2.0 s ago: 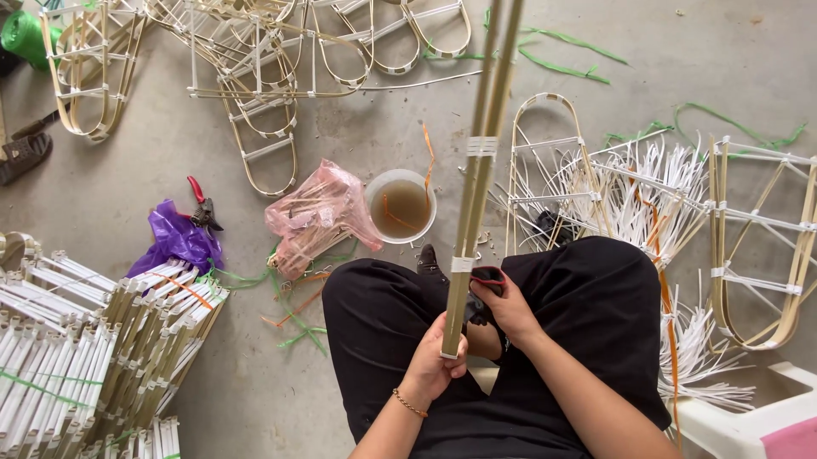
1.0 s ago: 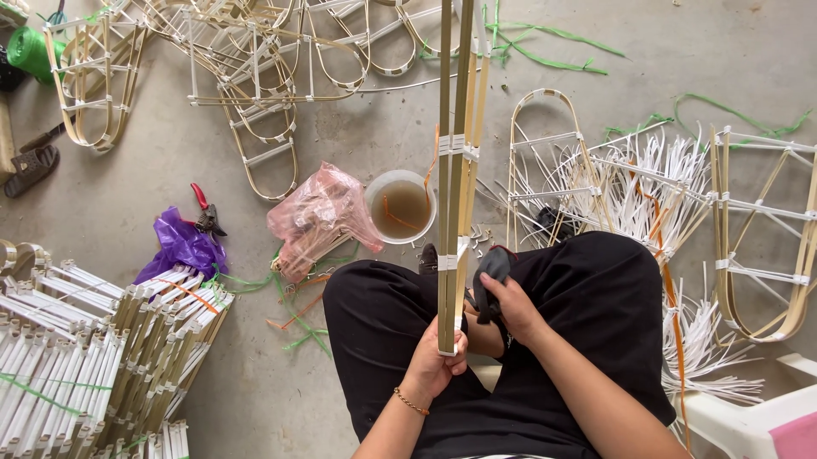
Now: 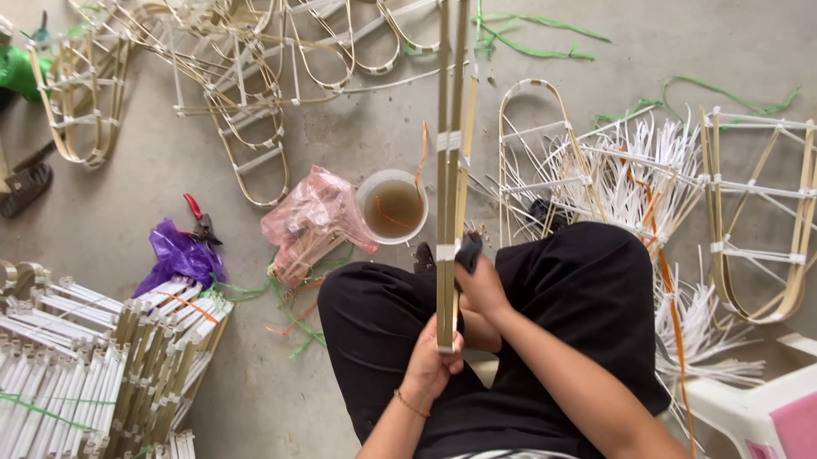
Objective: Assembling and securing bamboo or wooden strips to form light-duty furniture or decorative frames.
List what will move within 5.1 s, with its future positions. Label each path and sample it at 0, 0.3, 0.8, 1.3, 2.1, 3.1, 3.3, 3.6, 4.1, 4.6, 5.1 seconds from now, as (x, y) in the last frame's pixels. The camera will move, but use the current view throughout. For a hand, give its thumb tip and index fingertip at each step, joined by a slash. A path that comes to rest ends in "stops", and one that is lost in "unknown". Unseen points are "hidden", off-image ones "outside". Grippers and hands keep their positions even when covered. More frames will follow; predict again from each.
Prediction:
U-shaped bamboo frame with white crossbars: (453, 150) (449, 152) (434, 166) (455, 167) (442, 174) (628, 198) (557, 173) (534, 160) (466, 145) (460, 154) (480, 189)
dark grey cloth with red trim: (468, 252) (466, 248) (460, 285) (469, 257) (467, 292) (487, 301) (467, 298) (472, 249) (800, 344) hidden hidden
left hand: (455, 333)/(456, 315) (454, 336)/(454, 309) (453, 335)/(452, 320) (455, 336)/(454, 325) (453, 338)/(452, 313) (433, 319)/(442, 302) (457, 345)/(469, 320) (456, 339)/(465, 312) (462, 338)/(479, 314) (475, 345)/(497, 325) (430, 260)/(405, 226)
right hand: (451, 266)/(457, 261) (449, 262)/(453, 256) (445, 295)/(450, 279) (451, 267)/(460, 243) (451, 295)/(453, 280) (478, 287)/(471, 283) (469, 302)/(465, 288) (480, 258)/(481, 234) (788, 345)/(790, 354) (617, 189)/(564, 182) (579, 193)/(553, 217)

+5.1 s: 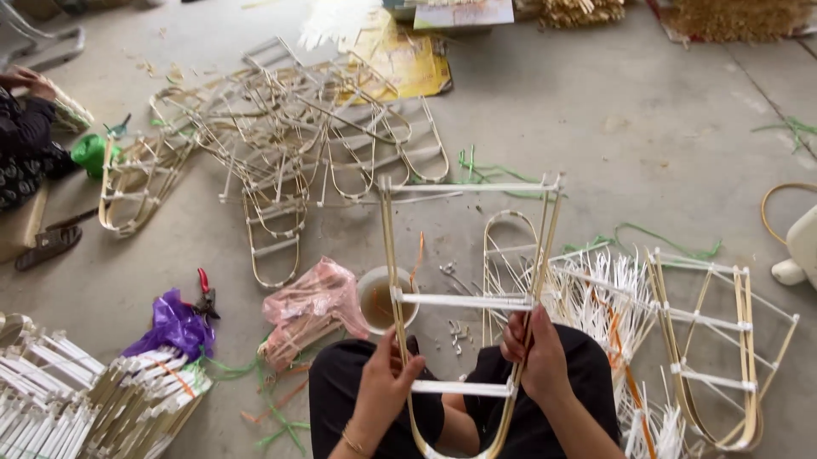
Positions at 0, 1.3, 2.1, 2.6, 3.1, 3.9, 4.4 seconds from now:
U-shaped bamboo frame with white crossbars: (466, 303) (336, 162) stops
U-shaped bamboo frame with white crossbars: (514, 283) (514, 283) (531, 288) (471, 328) (474, 290) (483, 318) (504, 316)
left hand: (420, 358)/(400, 326) (344, 329)/(330, 304) (330, 420)/(311, 397) (403, 310)/(417, 282) (393, 341)/(388, 344) (427, 388)/(435, 406) (557, 383)/(532, 343)
right hand: (543, 312)/(524, 330) (656, 399)/(641, 393) (556, 329)/(563, 327) (608, 324)/(598, 289) (615, 366)/(609, 367) (540, 381)/(524, 363) (510, 398)/(509, 377)

